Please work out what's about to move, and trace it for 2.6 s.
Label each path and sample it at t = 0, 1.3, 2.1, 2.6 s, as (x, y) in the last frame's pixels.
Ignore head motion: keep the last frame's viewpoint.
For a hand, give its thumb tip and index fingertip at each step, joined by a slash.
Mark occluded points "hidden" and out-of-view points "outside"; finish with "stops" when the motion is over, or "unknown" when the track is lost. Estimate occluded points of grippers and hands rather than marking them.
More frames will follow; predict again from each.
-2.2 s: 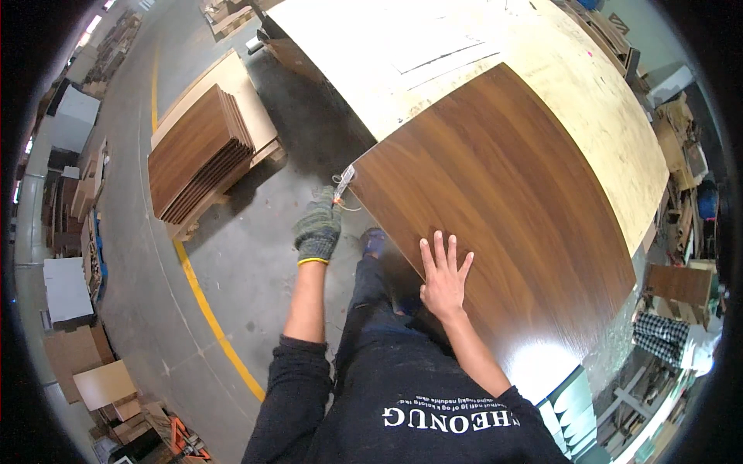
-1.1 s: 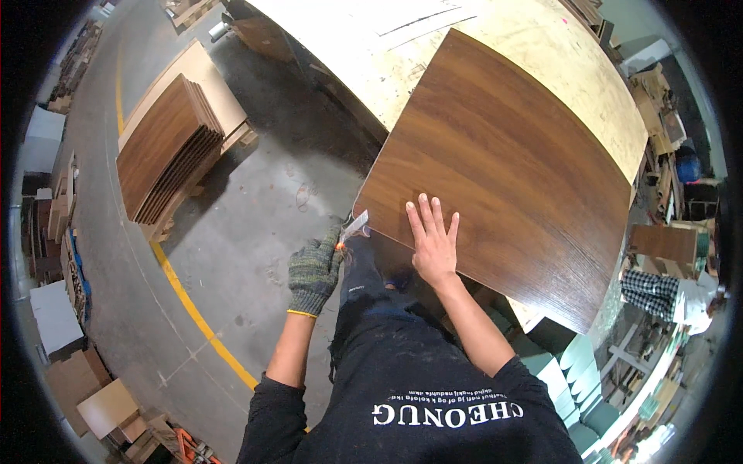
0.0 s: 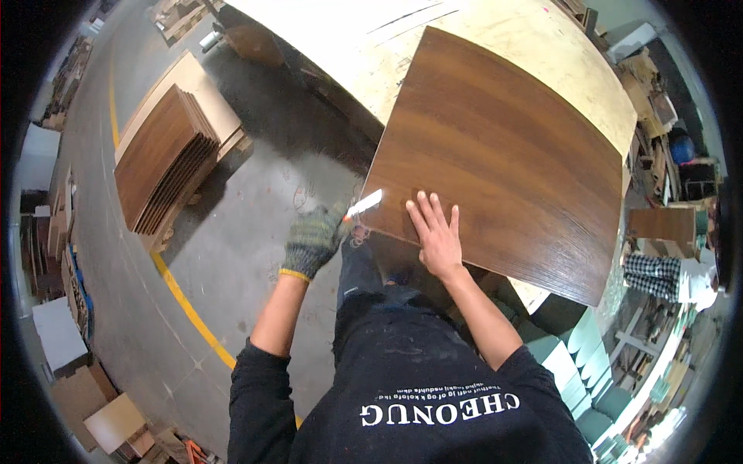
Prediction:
orange utility knife: (346, 219) (374, 112) (383, 43) (271, 243)
left hand: (347, 226)/(339, 214) (376, 117)/(373, 105) (383, 46)/(379, 41) (257, 235)/(251, 228)
right hand: (429, 240)/(410, 205) (432, 269)/(412, 243) (429, 284)/(412, 253) (424, 270)/(402, 243)

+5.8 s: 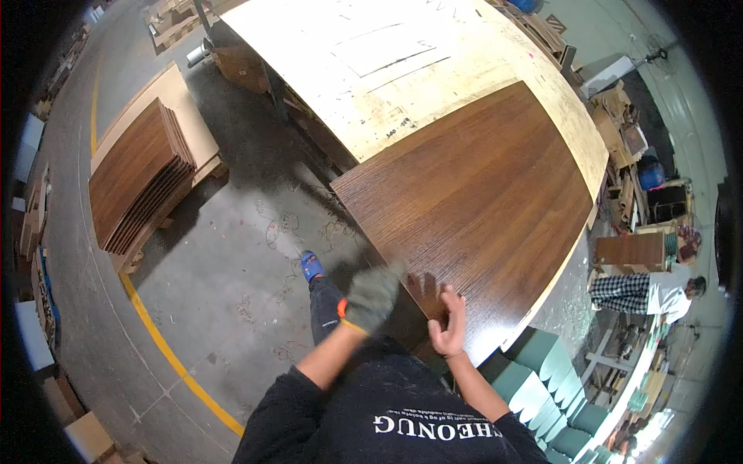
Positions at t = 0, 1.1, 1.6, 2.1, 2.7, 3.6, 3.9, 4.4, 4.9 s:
dark brown wood-grain panel: (485, 200) (471, 207) (459, 205) (467, 210) (466, 207) (460, 197) (458, 193) (443, 181) (423, 150)
orange utility knife: (348, 306) (316, 285) (284, 236) (286, 275) (291, 320) (282, 330) (280, 329) (302, 376) (299, 355)
left hand: (394, 279)/(397, 266) (366, 251)/(375, 224) (344, 209)/(352, 186) (350, 277)/(360, 257) (341, 303)/(355, 282) (344, 331)/(356, 307) (340, 304)/(346, 281) (307, 340)/(304, 325) (292, 330)/(299, 329)
right hand: (432, 321)/(445, 294) (463, 354)/(461, 323) (455, 332)/(447, 297) (460, 328)/(453, 290) (434, 311)/(427, 274) unknown

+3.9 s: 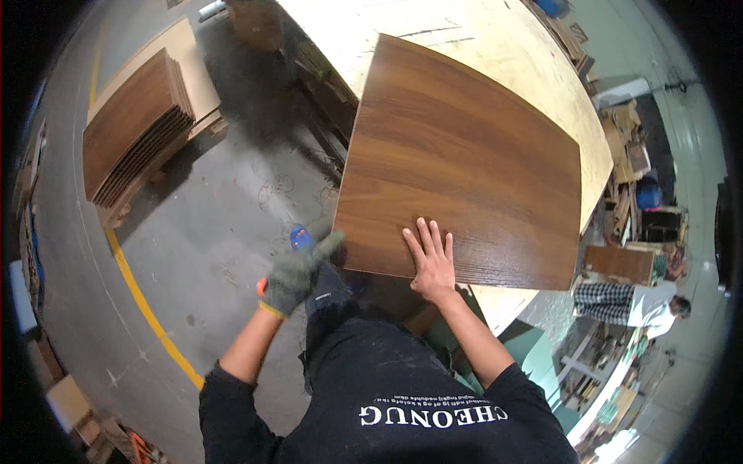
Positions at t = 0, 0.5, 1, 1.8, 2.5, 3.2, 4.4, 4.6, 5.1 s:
dark brown wood-grain panel: (467, 165) (454, 149) (439, 115) (439, 117) (441, 122) (453, 157) (454, 189) (451, 189) (455, 183)
orange utility knife: (266, 285) (284, 340) (283, 318) (244, 126) (294, 193) (361, 275) (317, 267) (314, 268) (304, 269)
left hand: (333, 263)/(342, 239) (293, 302)/(291, 286) (278, 290)/(285, 289) (292, 123)/(315, 98) (365, 196)/(372, 170) (410, 235)/(421, 220) (376, 268)/(400, 254) (355, 167)/(375, 145) (360, 274)/(381, 260)
right hand: (417, 278)/(406, 230) (384, 227)/(355, 195) (308, 123)/(302, 97) (412, 175)/(432, 146) (418, 161)/(432, 142) (508, 301)/(523, 305) (448, 361)/(438, 359) (454, 357)/(441, 350) (432, 328)/(417, 316)

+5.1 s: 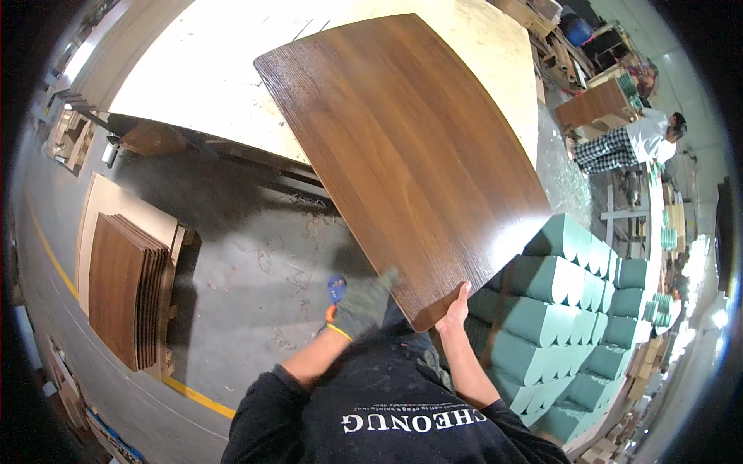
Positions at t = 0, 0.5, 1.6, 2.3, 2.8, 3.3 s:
dark brown wood-grain panel: (406, 151) (399, 147) (405, 147) (384, 140) stops
orange utility knife: (334, 311) hidden (279, 311) (237, 316) (226, 313) (254, 341)
left hand: (379, 284)/(387, 263) (310, 189)/(316, 165) (311, 282)/(325, 266) (260, 282)/(274, 261) (264, 309)/(283, 290) (280, 321)/(290, 302)
right hand: (468, 282)/(450, 278) (455, 261)/(437, 254) (438, 251)/(425, 252) (444, 258)/(438, 262) (510, 239)/(509, 246) (497, 224)/(509, 236)

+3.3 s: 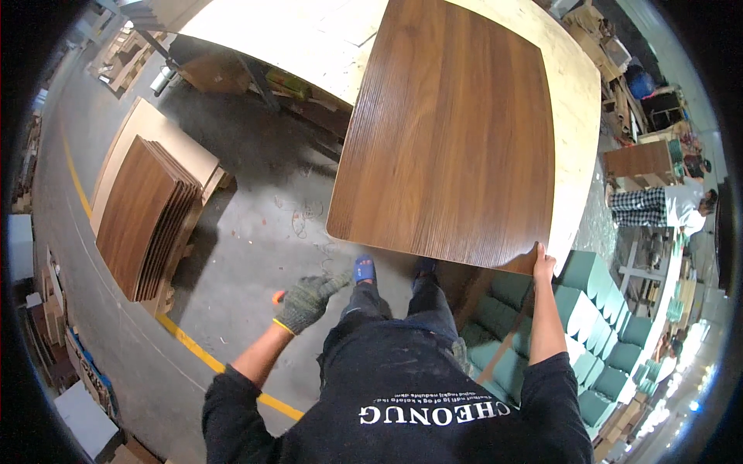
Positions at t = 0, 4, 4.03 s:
dark brown wood-grain panel: (453, 130) (424, 125) (420, 123)
orange utility knife: (283, 298) (416, 339) (418, 348)
left hand: (315, 284)/(333, 267) (450, 309)/(453, 291) (458, 317)/(461, 300)
right hand: (539, 242)/(545, 257) (459, 203)/(464, 205) (457, 202)/(463, 204)

